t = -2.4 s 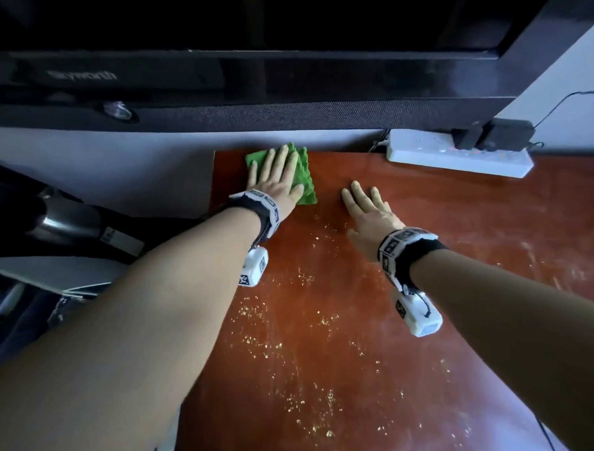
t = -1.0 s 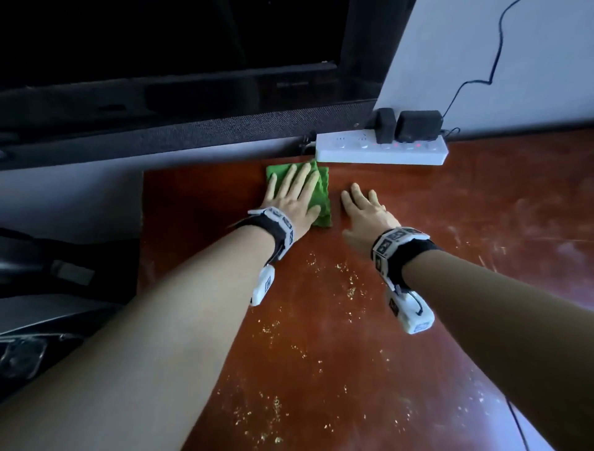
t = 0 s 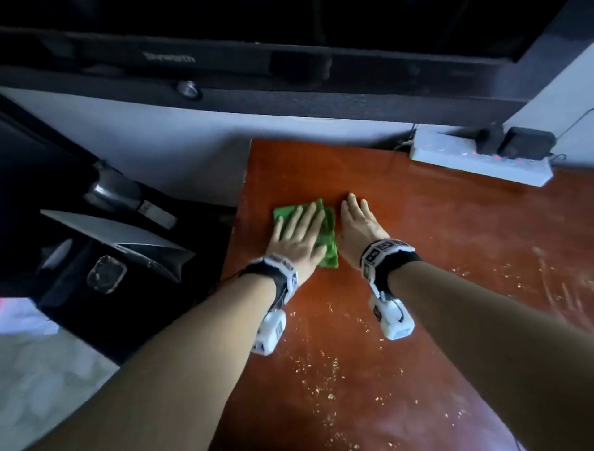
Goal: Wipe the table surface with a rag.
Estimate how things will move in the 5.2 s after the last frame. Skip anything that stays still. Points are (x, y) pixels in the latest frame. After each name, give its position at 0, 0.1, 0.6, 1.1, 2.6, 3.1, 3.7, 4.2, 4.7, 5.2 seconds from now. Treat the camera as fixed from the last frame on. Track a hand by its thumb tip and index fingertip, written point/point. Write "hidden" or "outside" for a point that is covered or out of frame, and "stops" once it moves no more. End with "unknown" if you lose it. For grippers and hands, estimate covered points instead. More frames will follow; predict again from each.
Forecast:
green cleaning rag: (305, 233) (292, 194) (272, 213) (263, 247) (267, 335) (286, 290) (264, 275) (237, 360) (252, 418) (269, 322)
left hand: (322, 242)/(318, 209) (307, 207)/(300, 176) (289, 221)/(278, 191) (283, 258)/(272, 226) (287, 345)/(278, 306) (299, 307)/(304, 271) (277, 293)/(279, 258) (255, 377)/(255, 334) (273, 435)/(270, 390) (286, 337)/(281, 299)
right hand: (340, 228)/(346, 199) (336, 230)/(347, 200) (326, 213)/(341, 186) (328, 217)/(340, 183) (337, 333)/(337, 288) (337, 330)/(338, 285) (333, 361)/(338, 314) (318, 377)/(334, 334) (355, 422)/(359, 372) (366, 415)/(365, 368)

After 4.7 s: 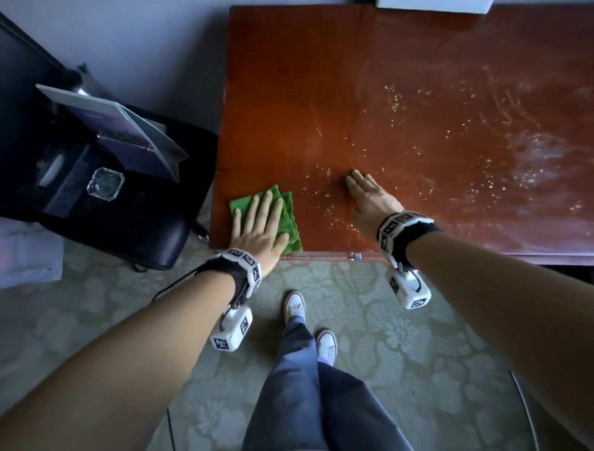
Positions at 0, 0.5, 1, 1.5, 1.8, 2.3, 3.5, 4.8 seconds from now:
green cleaning rag: (265, 221) (268, 153) (271, 108) (297, 120) (311, 216) (328, 176) (329, 148) (392, 98)
left hand: (284, 232)/(277, 198) (285, 163)/(276, 133) (287, 119)/(281, 90) (311, 134)/(314, 104) (326, 232)/(331, 198) (345, 188)/(344, 156) (345, 162)/(342, 131) (411, 108)/(402, 79)
right hand: (350, 205)/(349, 173) (358, 199)/(354, 171) (367, 170)/(375, 142) (365, 167)/(373, 158) (377, 175)/(374, 147) (383, 194)/(379, 164) (396, 172)/(401, 144) (436, 120)/(433, 98)

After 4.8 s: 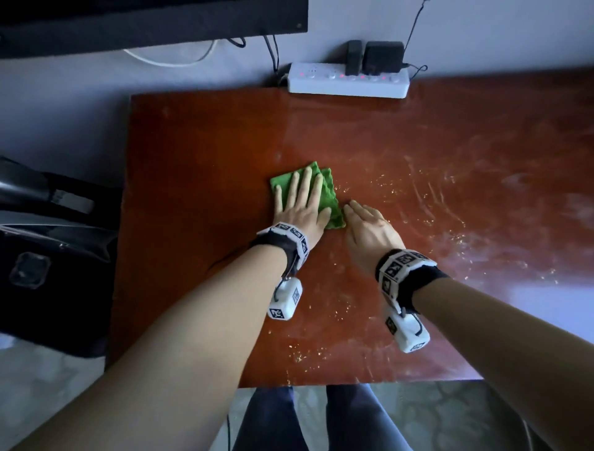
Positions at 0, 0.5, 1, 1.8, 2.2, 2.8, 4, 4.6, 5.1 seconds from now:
green cleaning rag: (307, 197) (305, 151) (332, 251) (400, 167) (329, 223) (241, 300) (372, 324) (462, 335) (547, 331)
left hand: (327, 209)/(317, 176) (251, 217)/(236, 185) (280, 265)/(268, 228) (301, 260)/(280, 227) (287, 260)/(277, 227) (211, 300)/(202, 269) (261, 345)/(248, 307) (325, 361)/(295, 325) (360, 332)/(334, 296)
right hand: (350, 229)/(348, 200) (285, 178)/(282, 148) (308, 277)/(308, 240) (374, 190)/(377, 156) (316, 255)/(305, 221) (214, 350)/(207, 308) (334, 351)/(341, 306) (417, 353)/(429, 311) (508, 344)/(518, 306)

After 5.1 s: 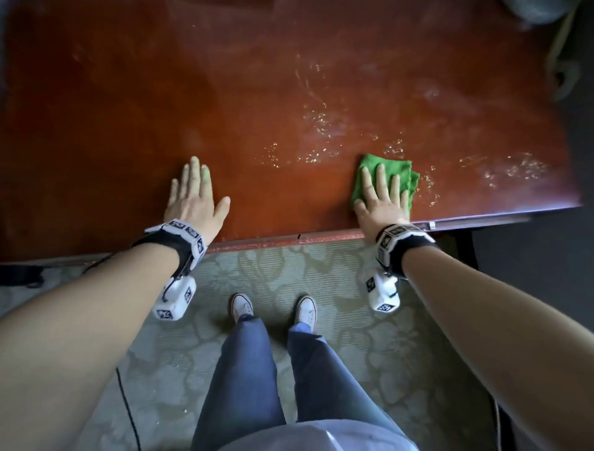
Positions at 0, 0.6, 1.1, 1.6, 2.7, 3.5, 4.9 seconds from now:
green cleaning rag: (384, 186) (252, 168) (264, 153) (381, 141) (311, 118) (370, 69) (474, 109)
left hand: (224, 195)/(200, 165) (189, 192)/(177, 163) (229, 168)/(219, 135) (238, 156)/(224, 134) (250, 129)/(239, 104) (248, 97)/(240, 68) (345, 129)/(337, 99)
right hand: (356, 202)/(365, 169) (234, 194)/(227, 163) (239, 176)/(238, 142) (349, 158)/(361, 125) (296, 147)/(288, 113) (342, 87)/(352, 57) (443, 124)/(454, 93)

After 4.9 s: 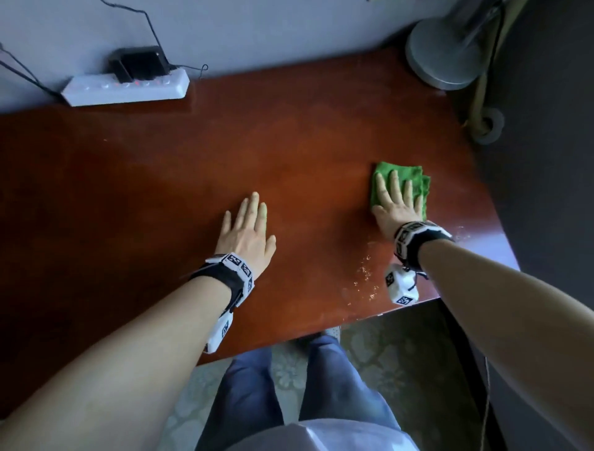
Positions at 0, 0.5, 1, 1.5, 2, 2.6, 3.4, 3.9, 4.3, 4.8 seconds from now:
green cleaning rag: (400, 192) (420, 192) (342, 205) (437, 177) (379, 230) (365, 278) (494, 244) (503, 245) (455, 240) (481, 198)
left hand: (273, 234)/(261, 201) (305, 243)/(294, 211) (308, 246)/(296, 216) (304, 246)/(294, 212) (274, 279)/(267, 246) (279, 303)/(275, 269) (381, 282)/(366, 252) (402, 275)/(376, 251) (410, 262)/(387, 235) (412, 239)/(397, 207)
right hand: (374, 208)/(379, 175) (400, 209)/(400, 176) (321, 234)/(315, 200) (404, 188)/(415, 162) (359, 252)/(357, 215) (346, 303)/(339, 264) (461, 259)/(469, 226) (477, 261)/(483, 228) (435, 273)/(429, 237) (451, 225)/(452, 191)

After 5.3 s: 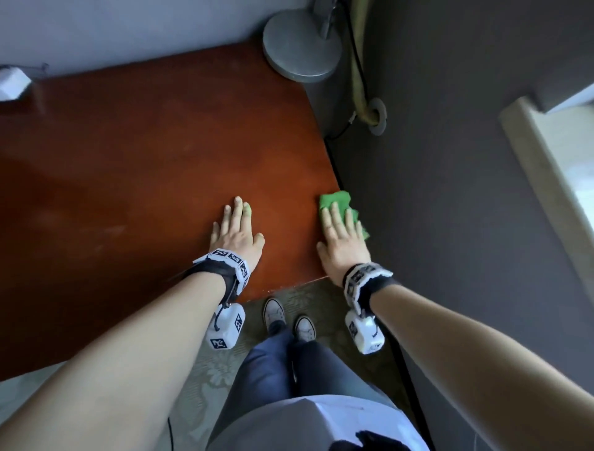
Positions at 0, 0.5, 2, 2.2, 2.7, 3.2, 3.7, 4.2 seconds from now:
green cleaning rag: (342, 217) (354, 230) outside outside outside outside outside outside
left hand: (257, 233)/(245, 203) (269, 251)/(255, 220) outside/(170, 450) outside unknown
right hand: (319, 245)/(324, 210) (348, 257)/(355, 223) outside/(158, 427) outside outside outside outside outside

